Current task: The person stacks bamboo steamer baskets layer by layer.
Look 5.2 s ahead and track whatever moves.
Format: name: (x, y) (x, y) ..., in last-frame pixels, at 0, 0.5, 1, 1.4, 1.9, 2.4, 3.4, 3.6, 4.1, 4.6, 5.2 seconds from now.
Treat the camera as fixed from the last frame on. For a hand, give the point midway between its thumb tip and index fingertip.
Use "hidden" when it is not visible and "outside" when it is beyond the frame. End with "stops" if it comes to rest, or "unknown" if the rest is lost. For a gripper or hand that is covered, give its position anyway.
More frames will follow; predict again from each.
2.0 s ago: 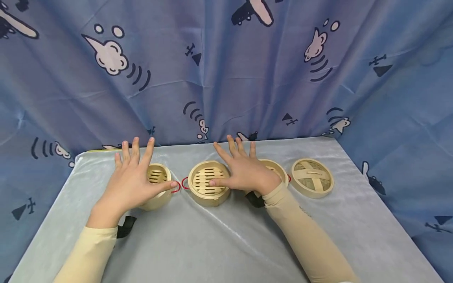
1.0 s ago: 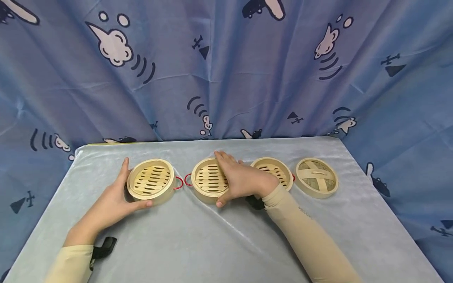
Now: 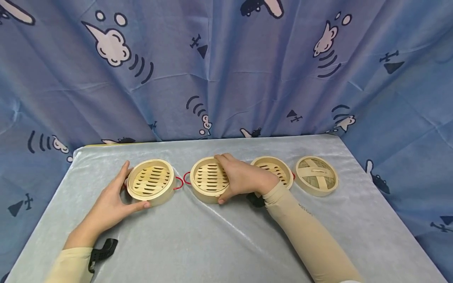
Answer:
bamboo steamer basket with red handles: (210, 179) (209, 177) (201, 173) (194, 170) (179, 172) (166, 172) (148, 172) (147, 171) (142, 172) (143, 172) (147, 172)
left hand: (147, 182) (147, 182) (145, 181) (146, 182) (146, 182) (141, 180) (139, 179) stops

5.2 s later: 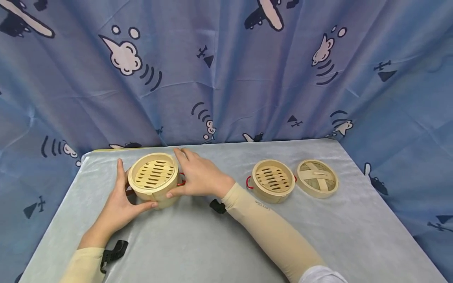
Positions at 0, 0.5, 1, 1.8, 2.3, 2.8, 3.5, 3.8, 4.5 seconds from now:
right hand: (179, 170) (194, 170) (211, 170) (238, 170) (252, 173) (267, 174) (277, 173) (281, 173) (280, 174)

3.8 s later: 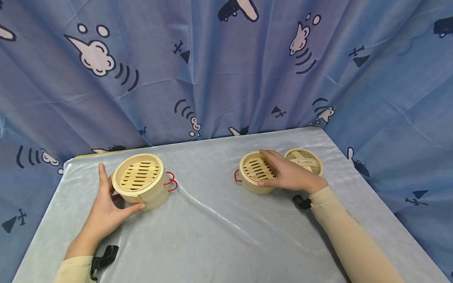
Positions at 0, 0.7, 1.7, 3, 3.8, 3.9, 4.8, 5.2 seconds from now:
bamboo steamer basket with red handles: (259, 172) (258, 172) (240, 171) (199, 161) (171, 161) (168, 161) (139, 163) (132, 164)
right hand: (266, 165) (266, 165) (249, 163) (208, 154) (181, 153) (177, 152) (149, 153) (141, 159)

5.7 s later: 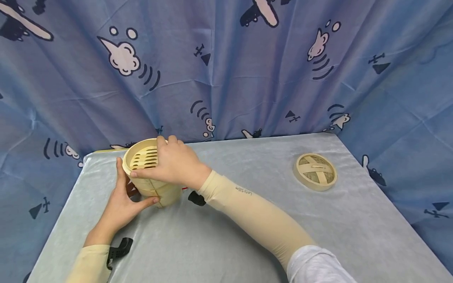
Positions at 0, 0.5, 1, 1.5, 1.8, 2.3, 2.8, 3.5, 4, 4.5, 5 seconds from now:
right hand: (157, 160) (158, 155) (169, 148) (183, 142) (193, 141) (211, 142) (230, 140) (254, 142) (266, 146) (281, 149) (297, 153)

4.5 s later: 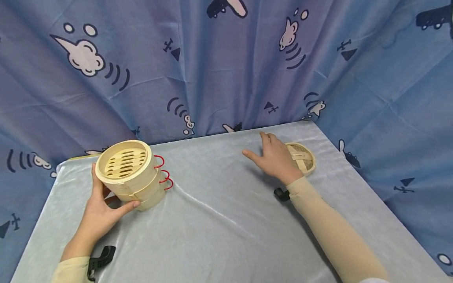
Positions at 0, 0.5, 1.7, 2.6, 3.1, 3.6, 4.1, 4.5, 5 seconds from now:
woven bamboo steamer lid: (297, 160) (297, 160) (292, 159) (282, 156) (266, 150) (244, 146) (224, 140) (210, 138) (192, 138)
right hand: (260, 141) (276, 144) (288, 156) (283, 152) (265, 148) (244, 146) (225, 141) (211, 140) (194, 143)

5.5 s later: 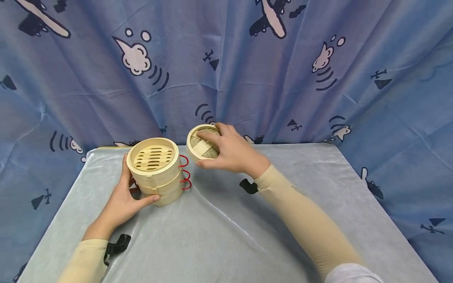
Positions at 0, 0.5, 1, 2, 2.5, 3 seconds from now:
woven bamboo steamer lid: (205, 143) (192, 142) (181, 147) (154, 148) (146, 150) (146, 150)
right hand: (205, 148) (193, 148) (182, 151) (155, 153) (146, 155) (146, 155)

